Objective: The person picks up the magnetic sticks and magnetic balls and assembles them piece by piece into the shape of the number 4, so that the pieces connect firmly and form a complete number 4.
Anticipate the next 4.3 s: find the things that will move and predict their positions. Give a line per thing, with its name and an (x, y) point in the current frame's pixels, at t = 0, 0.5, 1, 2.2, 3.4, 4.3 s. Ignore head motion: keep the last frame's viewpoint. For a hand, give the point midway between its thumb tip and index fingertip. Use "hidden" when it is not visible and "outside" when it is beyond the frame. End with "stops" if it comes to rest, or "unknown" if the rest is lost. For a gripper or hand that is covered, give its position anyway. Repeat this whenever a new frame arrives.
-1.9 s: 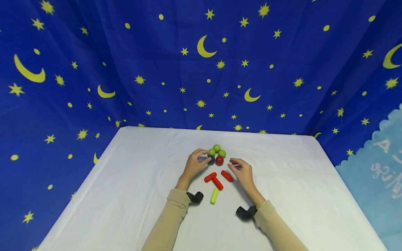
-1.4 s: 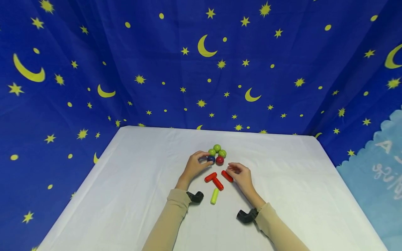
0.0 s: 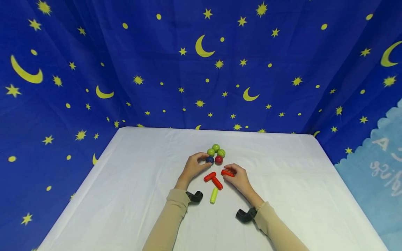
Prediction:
red magnetic stick: (227, 173) (230, 168) (231, 166) (227, 160) (224, 162) (222, 161)
right hand: (222, 172) (224, 167) (226, 165) (223, 159) (219, 162) (219, 161)

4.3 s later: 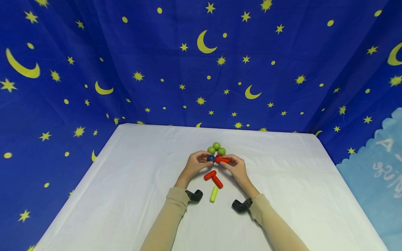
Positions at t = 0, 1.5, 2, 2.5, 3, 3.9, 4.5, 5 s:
blue magnetic ball: (211, 159) (205, 155) stops
red magnetic ball: (219, 158) (219, 158) (219, 158) (219, 158) (222, 159) (226, 156) stops
red magnetic stick: (222, 160) (216, 157) stops
left hand: (211, 159) (205, 156) stops

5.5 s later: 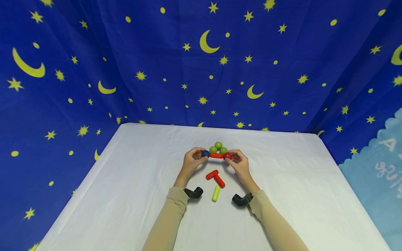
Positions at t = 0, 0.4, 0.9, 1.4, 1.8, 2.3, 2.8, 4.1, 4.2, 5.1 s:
blue magnetic ball: (205, 154) (205, 153) (204, 152) (203, 149) (201, 148) (202, 147) stops
red magnetic ball: (227, 156) (227, 156) (225, 157) (221, 159) (218, 160) (214, 163) (212, 164) (203, 164) stops
red magnetic stick: (216, 155) (215, 156) (214, 155) (212, 155) (210, 155) (208, 155) (207, 155) (202, 154) stops
left hand: (205, 154) (204, 153) (203, 151) (201, 148) stops
right hand: (225, 156) (224, 156) (223, 156) (219, 160) (217, 161) (213, 163) (209, 164) (212, 165) (213, 166) (216, 178)

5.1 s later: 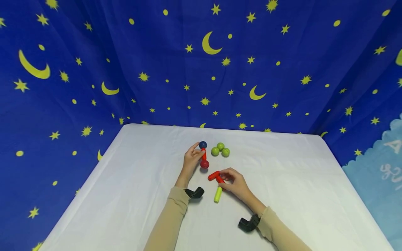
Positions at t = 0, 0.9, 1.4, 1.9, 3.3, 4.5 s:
red magnetic stick: (220, 181) (222, 181) (224, 177) (224, 173) (219, 168) (217, 168)
right hand: (218, 179) (219, 179) (221, 176) (221, 173) (216, 167) (215, 169)

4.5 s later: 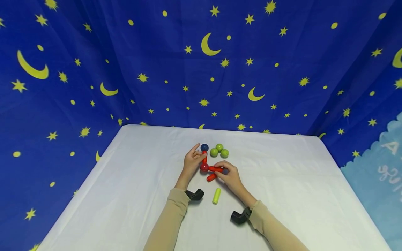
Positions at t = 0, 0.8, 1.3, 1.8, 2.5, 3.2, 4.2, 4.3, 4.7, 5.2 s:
right hand: (213, 170) (214, 168) (214, 168) (213, 170) (215, 166) (223, 156) (222, 152) (221, 152) (222, 153) (223, 156)

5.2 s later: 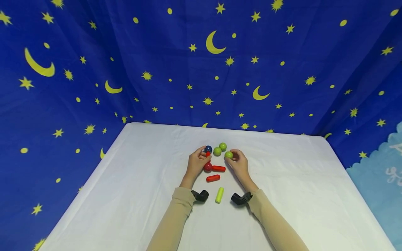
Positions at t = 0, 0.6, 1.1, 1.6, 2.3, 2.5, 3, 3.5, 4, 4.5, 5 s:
green magnetic ball: (229, 155) (230, 165) (230, 167) stops
right hand: (226, 155) (228, 165) (226, 168) (226, 168) (226, 165) (226, 164) (221, 167) (214, 174) (213, 178) (211, 180) (213, 177)

